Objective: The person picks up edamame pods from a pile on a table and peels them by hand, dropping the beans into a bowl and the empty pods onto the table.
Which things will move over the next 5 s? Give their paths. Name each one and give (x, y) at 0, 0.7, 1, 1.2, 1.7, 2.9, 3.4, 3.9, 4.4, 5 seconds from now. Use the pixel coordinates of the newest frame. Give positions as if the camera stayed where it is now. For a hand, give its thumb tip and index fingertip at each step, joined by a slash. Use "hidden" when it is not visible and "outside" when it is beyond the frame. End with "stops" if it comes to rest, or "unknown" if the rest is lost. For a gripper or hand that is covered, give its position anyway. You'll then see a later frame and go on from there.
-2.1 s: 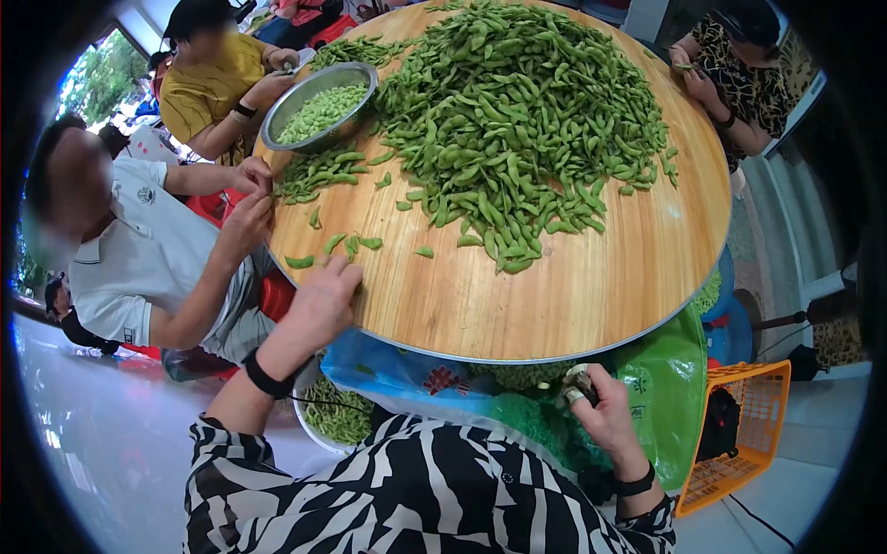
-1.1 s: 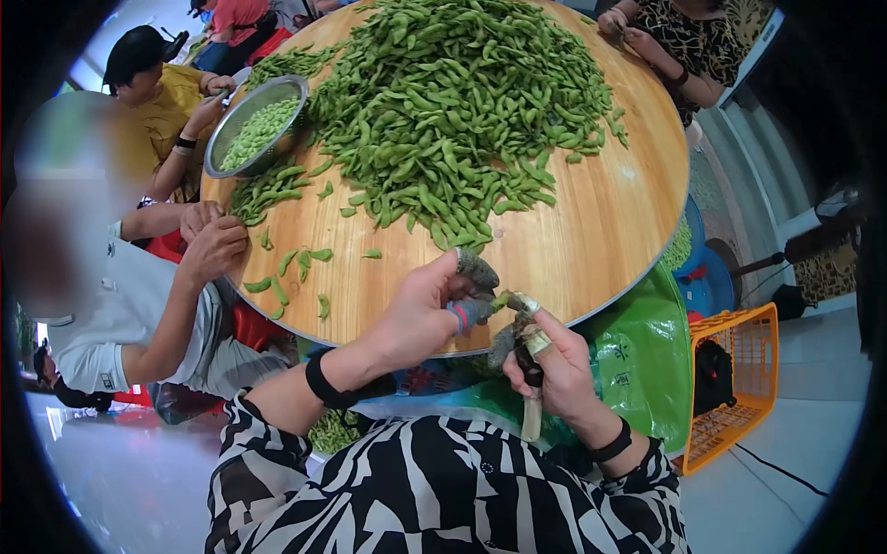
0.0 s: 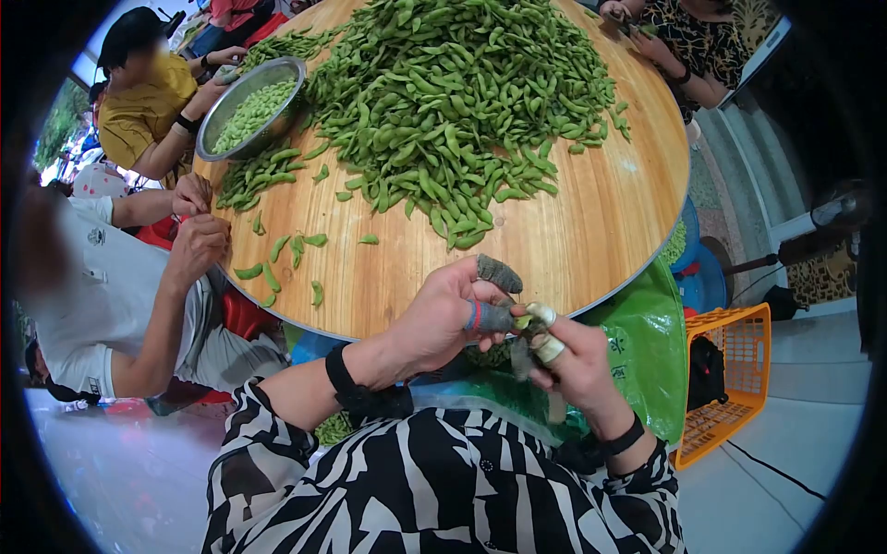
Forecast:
small peeling knife with pale wrapped handle: (550, 377) (539, 355) (552, 365) (546, 368) (542, 364) (524, 376) (529, 373) (527, 379) (527, 371) (534, 332)
green edamame pod: (523, 321) (438, 302) hidden hidden hidden (283, 278) stops
green edamame pod: hidden hidden hidden hidden hidden (501, 288) (508, 294) (509, 293) (509, 286) (509, 315)
left hand: (510, 310)/(512, 281) (423, 309)/(434, 292) (357, 222)/(361, 211) (413, 193)/(415, 180) (389, 200)/(380, 185) (480, 313)/(482, 283) (479, 307)/(482, 292) (482, 305)/(487, 288) (489, 300)/(490, 286) (491, 318)/(495, 311)
right hand: (538, 343)/(513, 313) (529, 366)/(525, 344) (551, 324)/(524, 308) (549, 328)/(521, 310) (546, 320)/(515, 300) (525, 318)/(493, 289) (523, 318)/(496, 291) (524, 309)/(497, 286) (522, 315)/(502, 294) (510, 334)/(518, 304)

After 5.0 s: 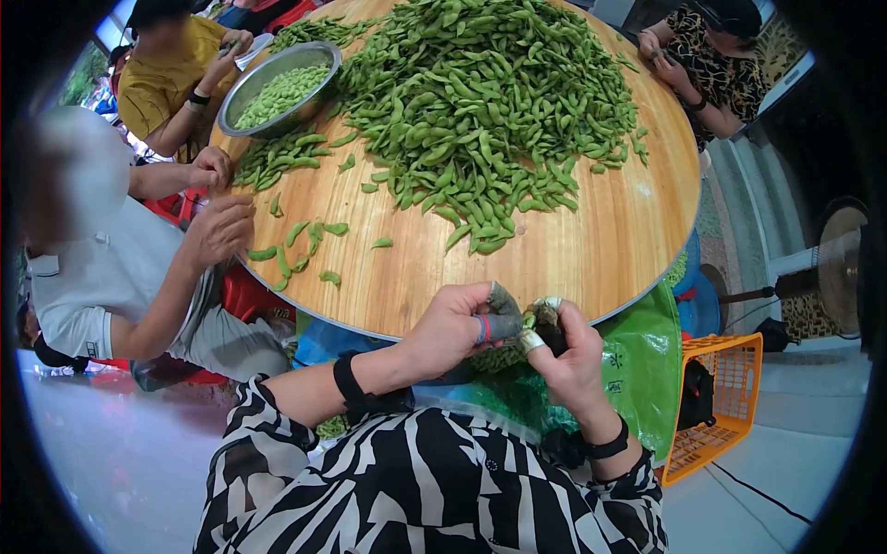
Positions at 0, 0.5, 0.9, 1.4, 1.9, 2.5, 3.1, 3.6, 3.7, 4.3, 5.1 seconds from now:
small peeling knife with pale wrapped handle: (550, 339) (541, 354) (557, 373) (546, 377) (548, 383) (542, 385) (548, 373) (565, 339) (564, 338) (560, 349) (551, 380)
green edamame pod: (527, 321) (458, 327) (338, 253) (338, 253) (338, 253) (338, 253) (338, 253) (338, 253) (338, 253) (338, 253) hidden
green edamame pod: (457, 235) (457, 235) (464, 230) (539, 296) (537, 302) (533, 300) (540, 292) (544, 319) (550, 318) (453, 274) hidden
handful of edamame pods: (292, 247) (292, 247) (292, 247) (292, 247) (292, 247) (292, 247) (292, 247) (292, 247) (292, 247) (292, 247) (323, 205)
left hand: (513, 323)/(516, 316) (450, 337)/(453, 323) (447, 244)/(452, 228) (521, 305)/(527, 285) (510, 318)/(513, 292) (507, 310)/(518, 295) (520, 294)/(523, 289) (521, 320)/(535, 314) (517, 324)/(536, 316) (443, 287)/(443, 271) (321, 208)/(321, 192)
right hand: (528, 340)/(538, 312) (533, 363)/(537, 349) (557, 347)/(536, 325) (554, 325)/(529, 291) (553, 327)/(526, 296) (545, 323)/(523, 296) (544, 327)/(535, 305) (541, 330)/(556, 308) (541, 332)/(556, 310) (554, 355)/(555, 340) (556, 345)/(537, 329)

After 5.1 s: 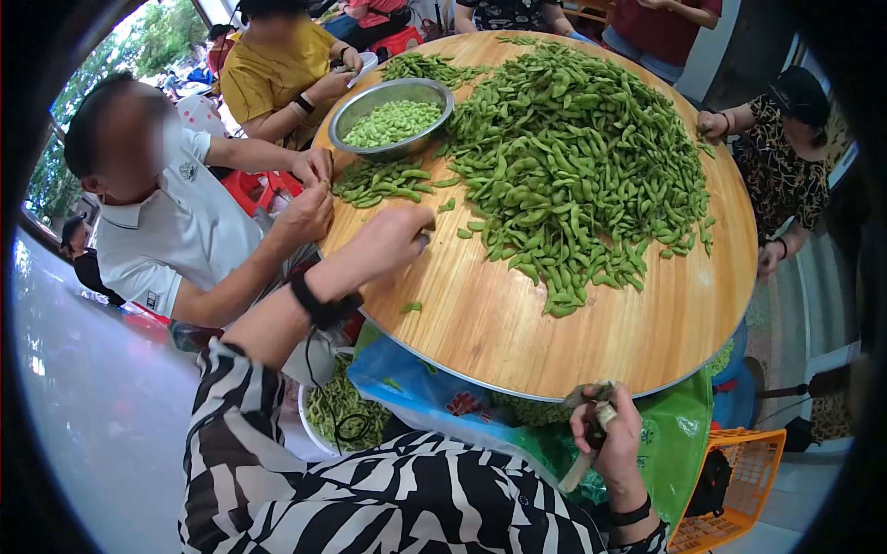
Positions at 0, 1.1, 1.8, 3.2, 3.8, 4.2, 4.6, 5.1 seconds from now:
small peeling knife with pale wrapped handle: (590, 438) (588, 432) (595, 439) hidden hidden hidden (608, 454) (585, 441)
green edamame pod: hidden (567, 340) (584, 368) hidden hidden hidden hidden (377, 268)
left hand: (420, 242)/(423, 228) (563, 339)/(565, 343) (580, 368)/(588, 356) (592, 416)/(581, 409) unknown
right hand: (602, 408)/(589, 391) (604, 388)/(587, 352) (609, 390)/(590, 361) (609, 400)/(597, 407) unknown

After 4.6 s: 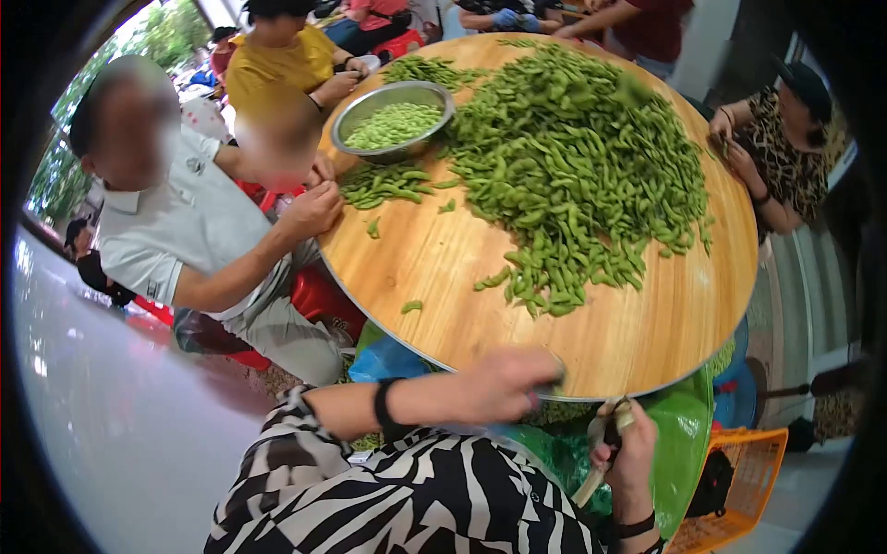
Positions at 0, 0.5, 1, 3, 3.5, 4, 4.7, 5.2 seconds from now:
small peeling knife with pale wrapped handle: (607, 452) (584, 439) (587, 378) hidden hidden hidden (590, 420) (596, 438)
left hand: (535, 399)/(550, 381) (495, 286)/(495, 274) (536, 311)/(537, 294) unknown
right hand: (623, 410)/(605, 414) (600, 405)/(583, 406) (601, 375)/(583, 351) unknown

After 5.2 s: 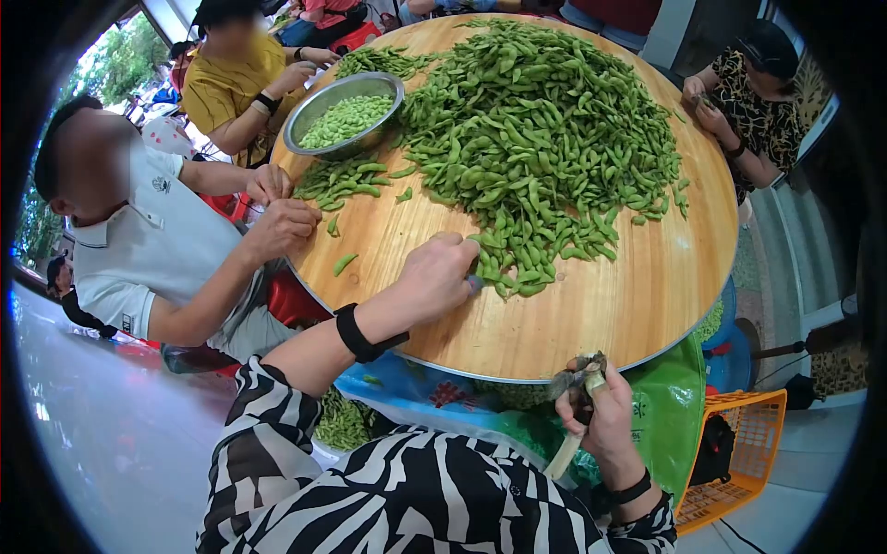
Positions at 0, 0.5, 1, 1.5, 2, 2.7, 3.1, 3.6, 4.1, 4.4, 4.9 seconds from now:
small peeling knife with pale wrapped handle: (578, 422) (565, 421) (549, 416) (550, 417) (555, 418) (557, 420) (560, 419) (564, 384) (552, 387) (569, 413) (559, 420)
green edamame pod: hidden hidden (533, 337) (541, 341) (546, 344) (547, 346) (545, 341) (541, 350) (529, 370) (363, 368) hidden
left hand: (475, 278)/(463, 264) (473, 280)/(474, 261) (524, 354)/(527, 331) (521, 350)/(527, 349) (526, 356)/(531, 344) (527, 356)/(535, 339) (528, 356)/(533, 352) (518, 365)/(528, 373) (503, 390)/(504, 381) (344, 378)/(349, 365) (403, 398)/(412, 389)
right hand: (587, 370)/(571, 366) (576, 377)/(551, 356) (559, 365)/(538, 330) (560, 367)/(542, 335) (563, 364)/(538, 338) (564, 360)/(540, 335) (561, 366)/(541, 343) (544, 375)/(552, 352) (533, 385)/(539, 368) (562, 421)/(559, 402) (554, 417)/(549, 397)

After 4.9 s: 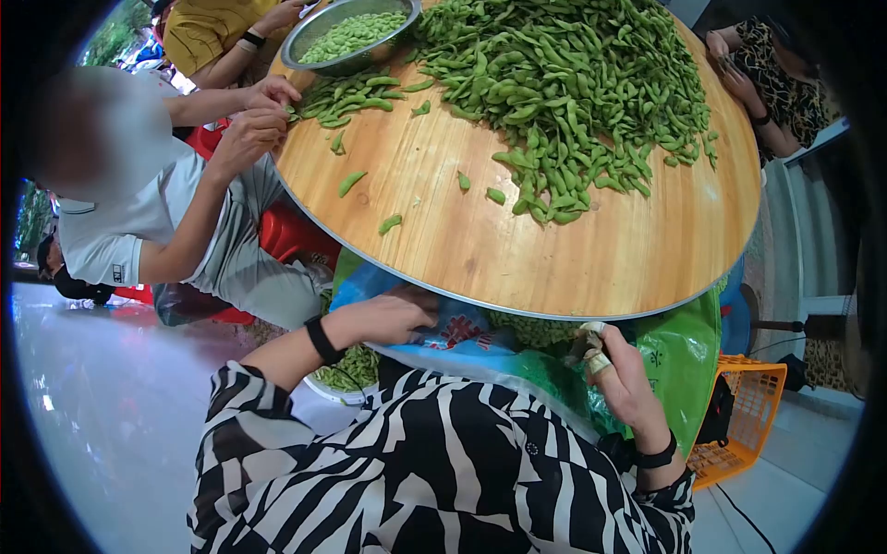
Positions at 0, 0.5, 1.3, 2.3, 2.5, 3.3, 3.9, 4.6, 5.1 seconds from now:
small peeling knife with pale wrapped handle: (595, 363) (615, 370) (600, 374) (592, 352) (593, 350) (619, 364) (604, 340) (600, 346) (599, 348)
green edamame pod: hidden hidden hidden (596, 258) (594, 261) (619, 303) (511, 245) (372, 186) (372, 186)
green edamame pod: hidden hidden hidden hidden hidden hidden (527, 218) (592, 256) (597, 268)
left hand: (415, 335)/(425, 324) (315, 326)/(322, 313) (532, 189)/(535, 174) (579, 274)/(580, 244) (571, 273)/(576, 246) (603, 299)/(603, 272) (505, 219)/(517, 204) (584, 258)/(588, 254) (582, 270)/(590, 259)
right hand: (589, 359)/(584, 337) (612, 336)/(596, 325) (616, 322)/(589, 313) (609, 292)/(586, 258) (607, 293)/(586, 256) (614, 324)/(605, 290) (611, 330)/(600, 312) (615, 295)/(599, 254) (611, 297)/(593, 262)

